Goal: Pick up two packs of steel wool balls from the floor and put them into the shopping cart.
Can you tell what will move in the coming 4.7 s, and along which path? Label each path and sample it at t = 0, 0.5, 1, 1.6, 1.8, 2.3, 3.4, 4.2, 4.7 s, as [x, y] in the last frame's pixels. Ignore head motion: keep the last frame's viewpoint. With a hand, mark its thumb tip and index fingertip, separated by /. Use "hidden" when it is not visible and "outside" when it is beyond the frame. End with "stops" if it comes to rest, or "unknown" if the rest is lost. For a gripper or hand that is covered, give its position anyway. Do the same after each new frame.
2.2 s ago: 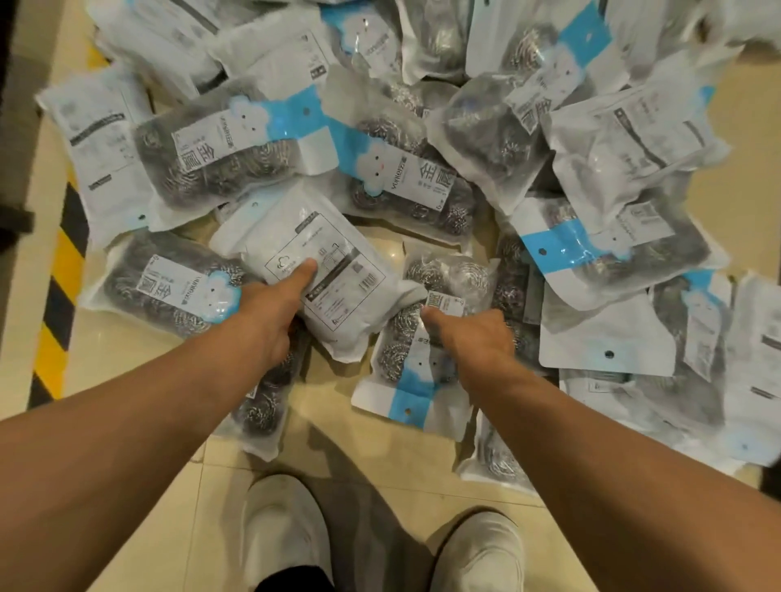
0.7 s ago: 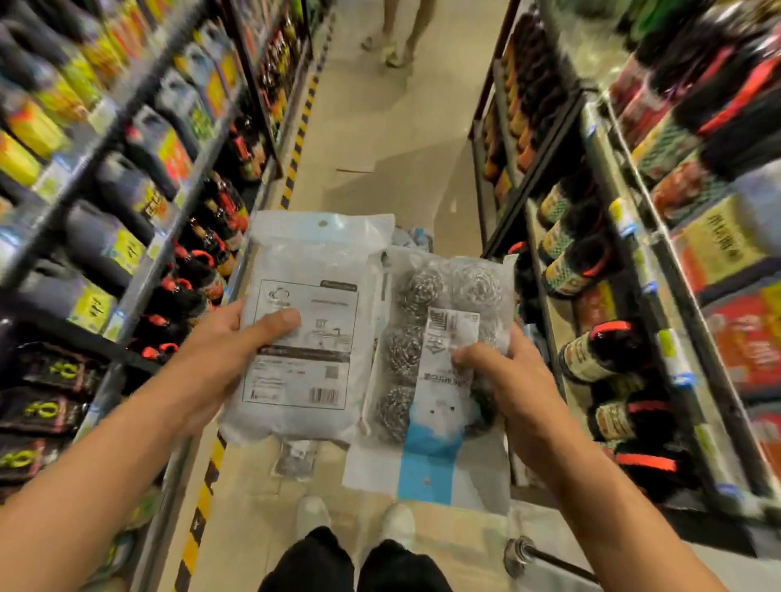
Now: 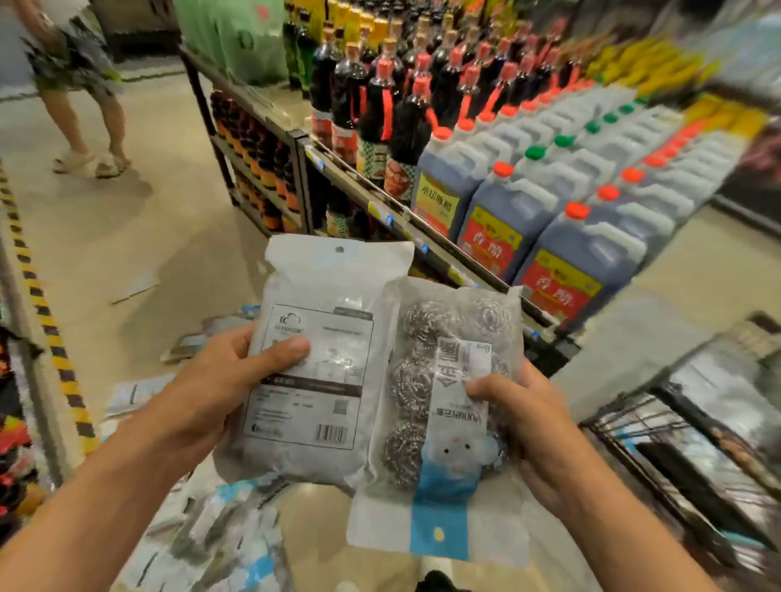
steel wool pack, white back showing: [317, 360] [669, 420] outside outside outside [754, 396] [765, 405] outside outside
steel wool pack, blue label: [445, 417] outside outside outside outside outside outside outside outside
left hand: [305, 343]/[310, 335] [695, 409]/[669, 400] outside outside outside [764, 395]/[753, 387] [755, 419]/[760, 405] outside [753, 443]/[767, 442]
right hand: [461, 396]/[460, 353] outside outside outside outside outside outside outside outside

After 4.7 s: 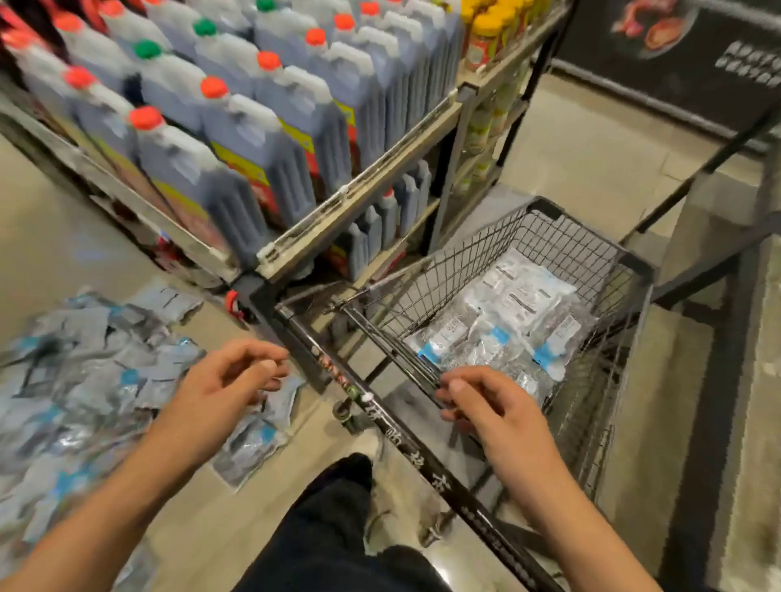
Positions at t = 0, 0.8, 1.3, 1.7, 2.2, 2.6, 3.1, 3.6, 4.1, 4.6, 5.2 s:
steel wool pack, blue label: hidden [72, 576] [72, 576] [72, 576] [72, 576] [67, 584] outside outside outside outside outside
steel wool pack, blue label: hidden [112, 580] [112, 580] [112, 580] [112, 580] [129, 580] [105, 554] outside outside outside outside
left hand: [268, 362]/[287, 357] outside outside outside outside [61, 583]/[73, 587] outside outside outside outside outside/[9, 548]
right hand: [453, 380]/[442, 376] outside outside outside [106, 560]/[119, 556] [131, 554]/[143, 555] [103, 554]/[116, 547] outside outside outside outside

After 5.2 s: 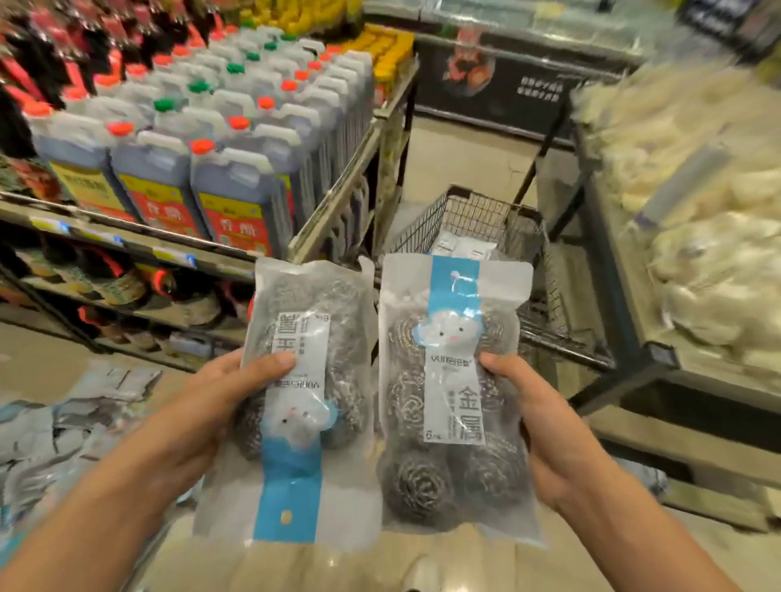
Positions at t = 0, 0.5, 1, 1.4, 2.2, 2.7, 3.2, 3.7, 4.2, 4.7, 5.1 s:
steel wool pack, blue label: [297, 400] [451, 279] [448, 208] [459, 205] [427, 288] [426, 285] [430, 284] [431, 280] [431, 280] [431, 280] hidden
steel wool pack, blue label: [454, 393] [570, 293] [545, 237] [525, 229] [464, 300] [458, 305] [463, 289] [466, 289] [466, 289] [466, 289] hidden
left hand: [292, 363]/[308, 360] [454, 244]/[461, 257] [455, 188]/[454, 195] [467, 189]/[457, 198] [427, 276]/[424, 274] [427, 291]/[421, 273] [430, 290]/[424, 276] [439, 236]/[443, 237] [403, 241]/[411, 235] [291, 396]/[303, 377] outside
right hand: [481, 361]/[453, 363] [582, 274]/[555, 274] [556, 232]/[545, 228] [535, 226]/[533, 223] [468, 297]/[471, 295] [459, 297]/[468, 305] [472, 287]/[481, 289] [515, 229]/[508, 229] [511, 237]/[502, 238] [407, 273]/[402, 281] [181, 476]/[183, 488]

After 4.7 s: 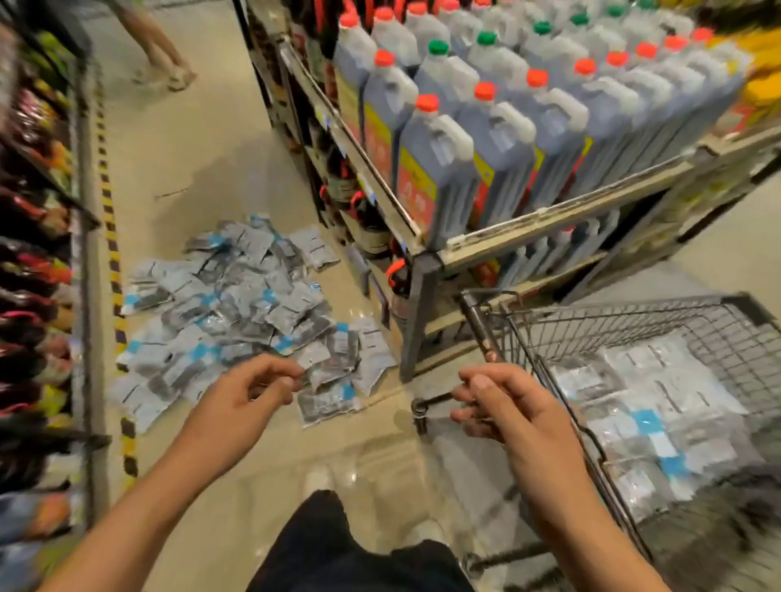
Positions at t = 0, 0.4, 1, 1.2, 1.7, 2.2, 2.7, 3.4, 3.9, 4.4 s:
steel wool pack, blue label: [185, 366] [185, 366] [185, 366] [185, 366] [185, 366] [178, 374] [168, 367] [40, 279] outside outside
steel wool pack, blue label: hidden [233, 355] [233, 355] [233, 355] [233, 355] [230, 355] [226, 352] [128, 266] [59, 160] [72, 254]
left hand: [287, 384]/[304, 379] [11, 463]/[27, 450] outside outside [122, 348]/[126, 344] [174, 370]/[162, 367] [169, 368]/[159, 373] [32, 277]/[42, 280] outside outside
right hand: [475, 379]/[461, 381] [174, 370]/[168, 380] [80, 322]/[71, 329] [94, 285]/[90, 291] [166, 319]/[172, 320] [224, 352]/[227, 336] [221, 352]/[228, 342] [104, 247]/[115, 250] [26, 137]/[52, 136] [24, 224]/[66, 220]

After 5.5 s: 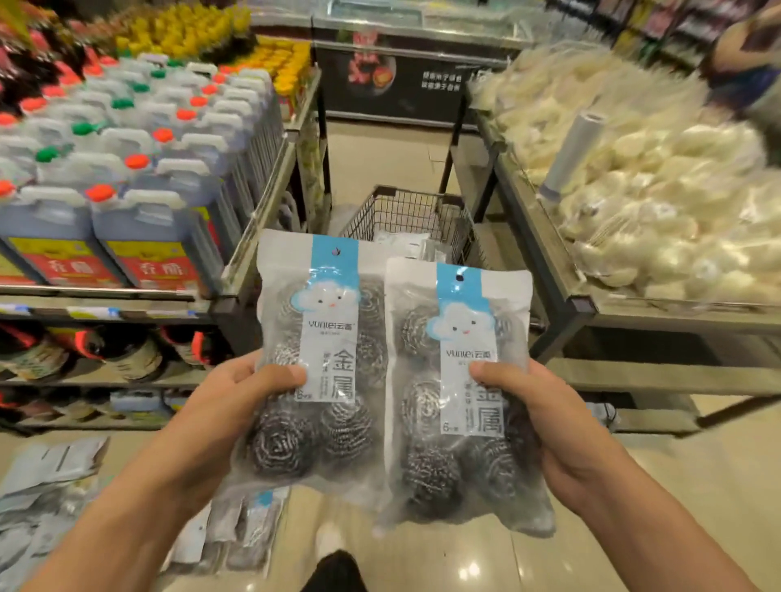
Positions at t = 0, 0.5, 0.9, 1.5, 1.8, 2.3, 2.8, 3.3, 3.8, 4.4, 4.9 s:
steel wool pack, blue label: [320, 366] [392, 186] [416, 131] [400, 235] [404, 272] [410, 283] [409, 284] [411, 274] stops
steel wool pack, blue label: [464, 393] [496, 199] [492, 142] [450, 242] [440, 282] [440, 299] [441, 297] [442, 282] stops
left hand: [308, 384]/[324, 367] [380, 189]/[390, 183] [406, 132]/[415, 135] [395, 234]/[394, 242] [396, 273]/[395, 277] [406, 285]/[401, 284] [407, 286]/[390, 280] [394, 270]/[390, 270] [370, 226]/[373, 225] [340, 233]/[349, 225] [222, 407]/[228, 389]
right hand: [472, 373]/[461, 352] [511, 205]/[504, 195] [501, 141]/[492, 142] [456, 244]/[455, 235] [444, 286]/[444, 280] [445, 296]/[451, 297] [441, 299]/[456, 298] [434, 268]/[431, 270] [439, 219]/[432, 217] [444, 214]/[436, 214] [335, 260]/[331, 266]

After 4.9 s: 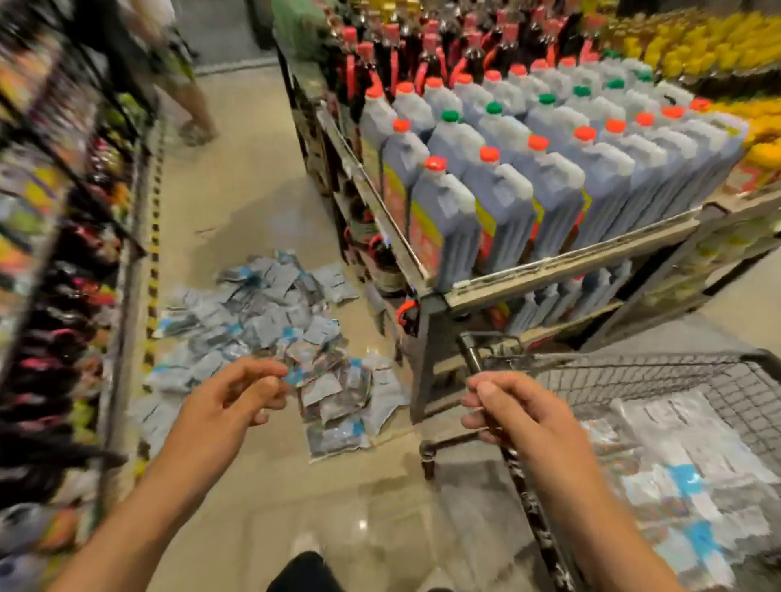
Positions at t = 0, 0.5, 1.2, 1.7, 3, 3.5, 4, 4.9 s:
steel wool pack, white back showing: hidden [207, 412] [207, 412] [207, 412] [187, 405] [116, 332] outside [90, 150]
steel wool pack, white back showing: hidden [212, 375] [212, 375] [212, 375] [206, 377] [166, 312] [93, 186] [123, 203]
left hand: [268, 382]/[284, 376] outside outside [79, 343]/[84, 342] [191, 401]/[189, 406] [121, 325]/[124, 330] [1, 165]/[28, 184] [101, 126]/[137, 158]
right hand: [482, 390]/[470, 390] [149, 368]/[134, 374] [97, 293]/[91, 298] [136, 314]/[135, 319] [201, 379]/[213, 372] [163, 308]/[174, 301] [99, 181]/[109, 169] [135, 203]/[154, 184]

